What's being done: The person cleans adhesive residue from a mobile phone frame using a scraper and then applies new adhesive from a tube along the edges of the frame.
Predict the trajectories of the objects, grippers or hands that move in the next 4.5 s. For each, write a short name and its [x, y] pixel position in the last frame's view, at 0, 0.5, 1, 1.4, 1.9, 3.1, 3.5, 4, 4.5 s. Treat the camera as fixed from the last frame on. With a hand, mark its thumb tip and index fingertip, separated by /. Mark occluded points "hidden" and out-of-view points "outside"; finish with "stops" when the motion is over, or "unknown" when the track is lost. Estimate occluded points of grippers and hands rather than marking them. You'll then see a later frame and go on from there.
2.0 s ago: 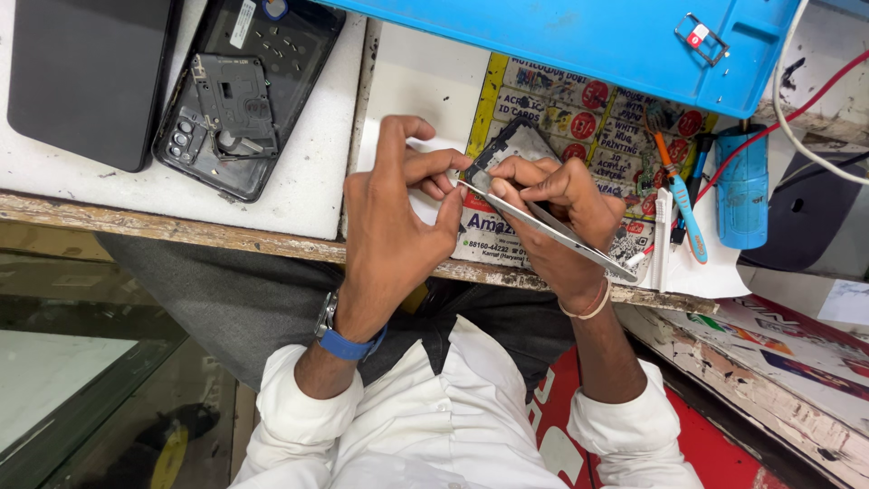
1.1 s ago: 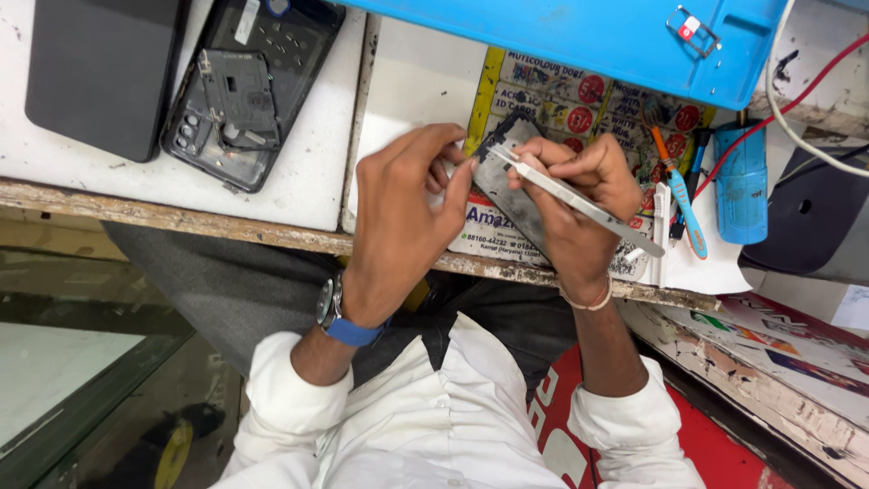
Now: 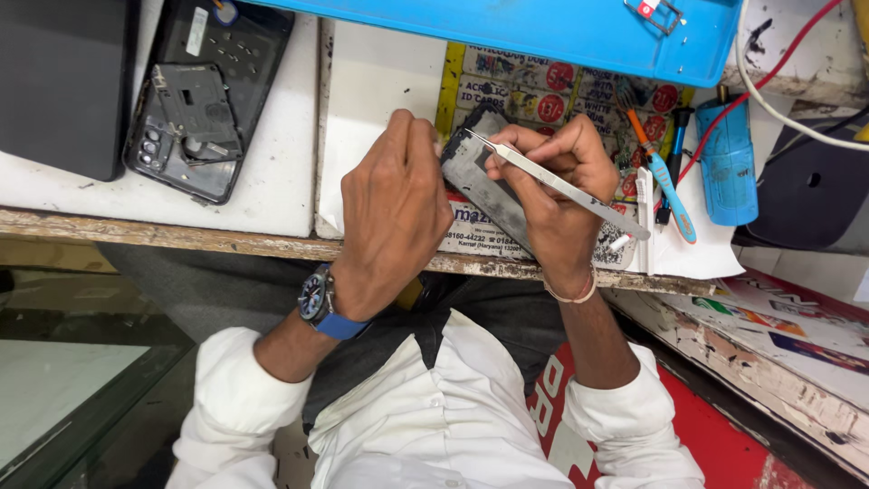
metal tweezers: [559, 186] [527, 205] [519, 205] [515, 206] [513, 210] [533, 186] [534, 186] [522, 193] [520, 196]
gray phone frame: [508, 201] [508, 201] [508, 201] [508, 201] [508, 201] [493, 195] [494, 197] [484, 208] [484, 209]
left hand: [419, 160]/[424, 147] [374, 168]/[369, 149] [433, 183]/[404, 82] [440, 183]/[413, 82] [442, 182]/[412, 78] [444, 186]/[423, 136] [443, 187]/[427, 141] [425, 209]/[407, 158] [427, 203]/[413, 155]
right hand: [507, 153]/[538, 158] [465, 173]/[499, 175] [458, 174]/[491, 175] [454, 173]/[488, 175] [456, 171]/[490, 172] [473, 150]/[506, 147] [479, 145]/[512, 144] [458, 158]/[492, 156] [457, 162]/[495, 159]

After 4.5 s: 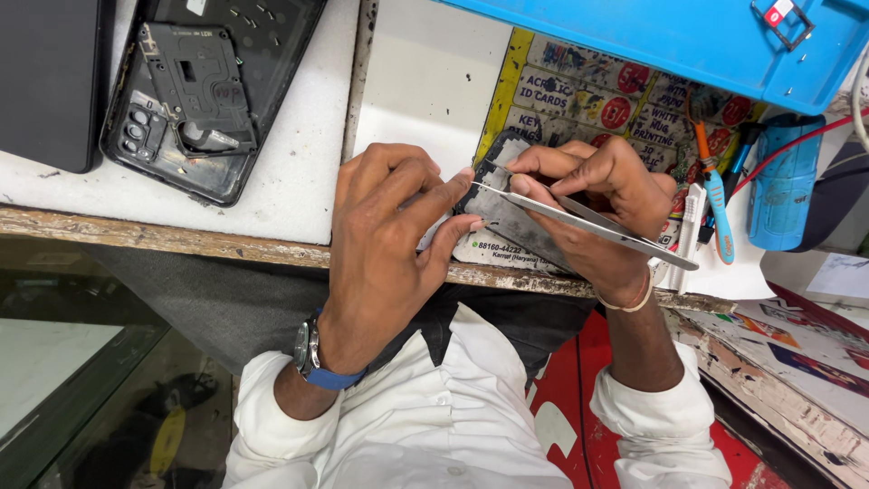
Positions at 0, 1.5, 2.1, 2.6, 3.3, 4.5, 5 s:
metal tweezers: [587, 227] [584, 219] [577, 227] [586, 228] [630, 227] [600, 236] [599, 237]
gray phone frame: [527, 223] [526, 214] [521, 209] [532, 200] [545, 203] [536, 207] [535, 211]
left hand: [479, 223]/[471, 169] [480, 219]/[477, 160] [476, 217]/[474, 160] [473, 197]/[498, 148] [464, 200]/[499, 150] [510, 203]/[507, 144] [504, 190]/[503, 138]
right hand: [516, 178]/[562, 180] [531, 150]/[574, 169] [532, 152]/[567, 175] [550, 152]/[586, 182] [591, 163]/[617, 182] [556, 177]/[584, 211] [554, 180]/[582, 211]

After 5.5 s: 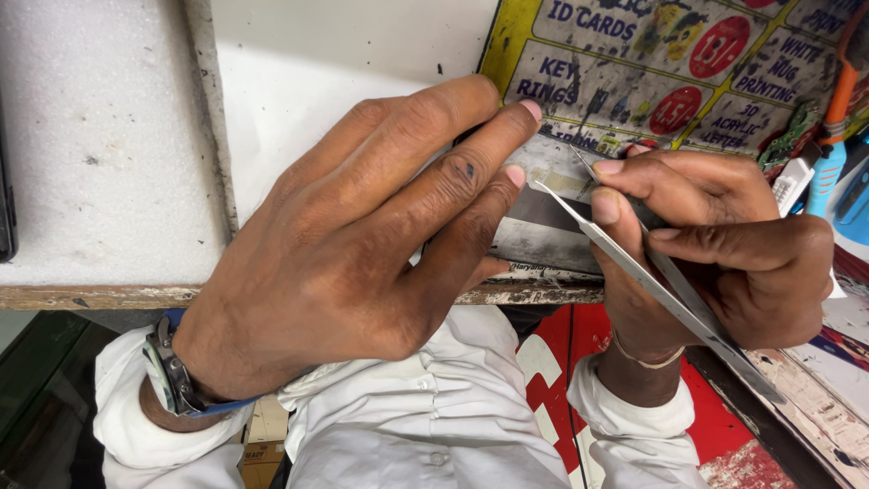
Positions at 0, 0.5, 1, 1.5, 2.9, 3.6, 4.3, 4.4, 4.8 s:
metal tweezers: [659, 291] [660, 291] [647, 263] [649, 311] [606, 325] [601, 323] [597, 323] [597, 324] [592, 329]
gray phone frame: [559, 217] [561, 218] [561, 205] [623, 169] [637, 166] [626, 179] stops
left hand: [505, 217]/[518, 137] [508, 211]/[527, 130] [510, 232]/[520, 141] [537, 244]/[525, 171] [511, 253]/[517, 141] [532, 273]/[508, 136] [511, 270]/[492, 164] [511, 267]/[492, 162] [518, 258]/[497, 153]
right hand: [606, 176]/[627, 229] [610, 183]/[630, 235] [590, 151]/[641, 200] [583, 205]/[614, 218] [554, 229]/[566, 224] [556, 278]/[577, 232] [539, 219]/[556, 222] [539, 221]/[557, 221] [530, 213]/[580, 231]

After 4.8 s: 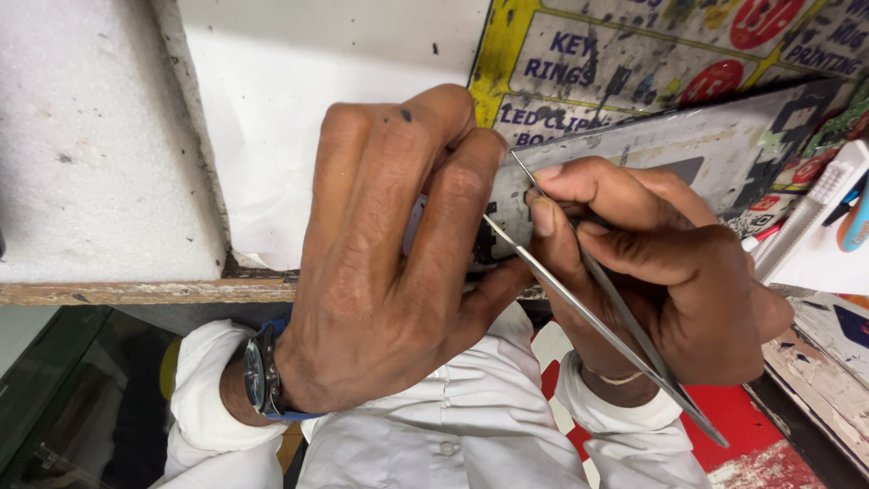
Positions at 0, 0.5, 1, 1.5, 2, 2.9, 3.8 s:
metal tweezers: [607, 331] [623, 334] [617, 327] [624, 313] [658, 312] [643, 312] [681, 297]
gray phone frame: [646, 158] [652, 166] [641, 153] [657, 147] [648, 140] [651, 135] [616, 176]
left hand: [527, 251]/[495, 138] [541, 269]/[498, 148] [547, 261]/[512, 135] [536, 253]/[507, 139] [532, 258]/[509, 138] [528, 251]/[523, 139] [520, 265]/[523, 144]
right hand: [537, 202]/[594, 221] [571, 221]/[593, 230] [552, 200]/[569, 212] [588, 188]/[613, 223] [599, 201]/[605, 203] [595, 181]/[611, 193] [662, 162]/[700, 220]

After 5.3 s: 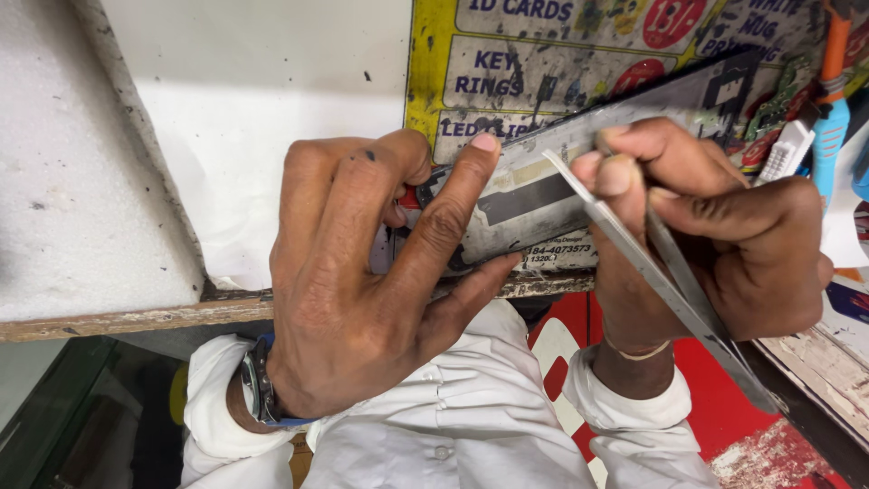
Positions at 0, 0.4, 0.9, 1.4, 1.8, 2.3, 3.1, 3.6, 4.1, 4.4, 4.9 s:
metal tweezers: [660, 283] [662, 290] [641, 291] [691, 275] [743, 321] [752, 413] [795, 318] [783, 275] [760, 267] [762, 268] [788, 272]
gray phone frame: [563, 177] [568, 181] [558, 177] [577, 171] [543, 238] [600, 321] [610, 214] [590, 177] [586, 170] [589, 170] [613, 163]
left hand: [500, 269]/[487, 147] [501, 274]/[487, 151] [500, 270]/[484, 149] [504, 275]/[483, 151] [484, 323]/[455, 173] [567, 271]/[601, 256] [586, 302]/[583, 163] [566, 262]/[576, 156] [565, 261]/[571, 155] [568, 255]/[575, 155] [574, 247]/[582, 133]
right hand: [638, 144]/[670, 194] [597, 165]/[620, 169] [588, 170]/[606, 155] [660, 146]/[701, 196] [713, 187]/[757, 233] [715, 286]/[745, 338] [695, 165]/[768, 209] [712, 119]/[776, 176] [684, 123]/[750, 167] [692, 113]/[756, 172] [727, 115]/[778, 175]

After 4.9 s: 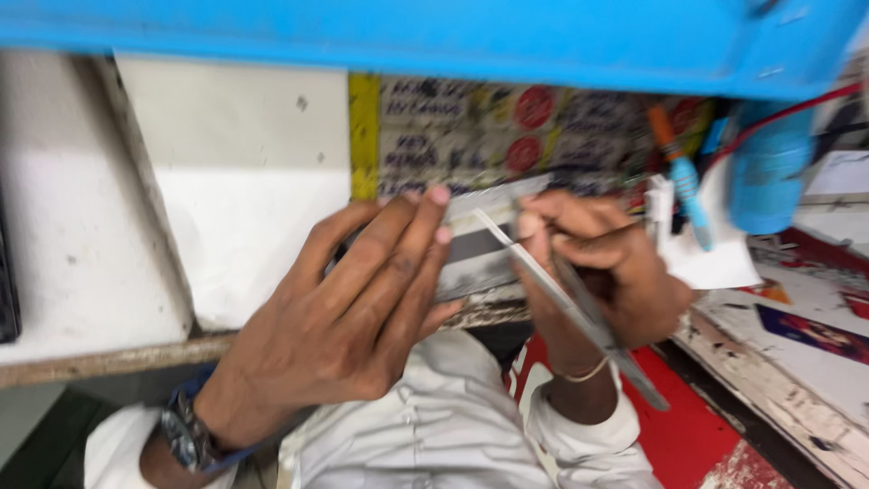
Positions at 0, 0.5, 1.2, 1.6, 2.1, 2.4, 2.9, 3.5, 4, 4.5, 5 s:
metal tweezers: [573, 311] [589, 316] [560, 312] [552, 306] [557, 307] [556, 308] [560, 312] [578, 304] [541, 322] [536, 317] [534, 318]
gray phone frame: [462, 247] [460, 255] [455, 250] [456, 249] [457, 247] [458, 247] [461, 246] [459, 243] [415, 268] stops
left hand: [449, 305]/[434, 231] [453, 314]/[429, 236] [459, 311]/[434, 232] [457, 309]/[436, 230] [457, 309]/[439, 230] [459, 308]/[441, 227] [461, 307]/[441, 229] [459, 309]/[438, 227] [401, 335]/[391, 262] stops
right hand: [523, 214]/[556, 249] [537, 221]/[561, 247] [509, 219]/[548, 251] [501, 212]/[542, 243] [502, 211]/[544, 246] [506, 213]/[547, 248] [512, 211]/[553, 249] [547, 197]/[574, 234] [488, 238]/[527, 264] [489, 232]/[518, 258] [490, 235]/[517, 257]

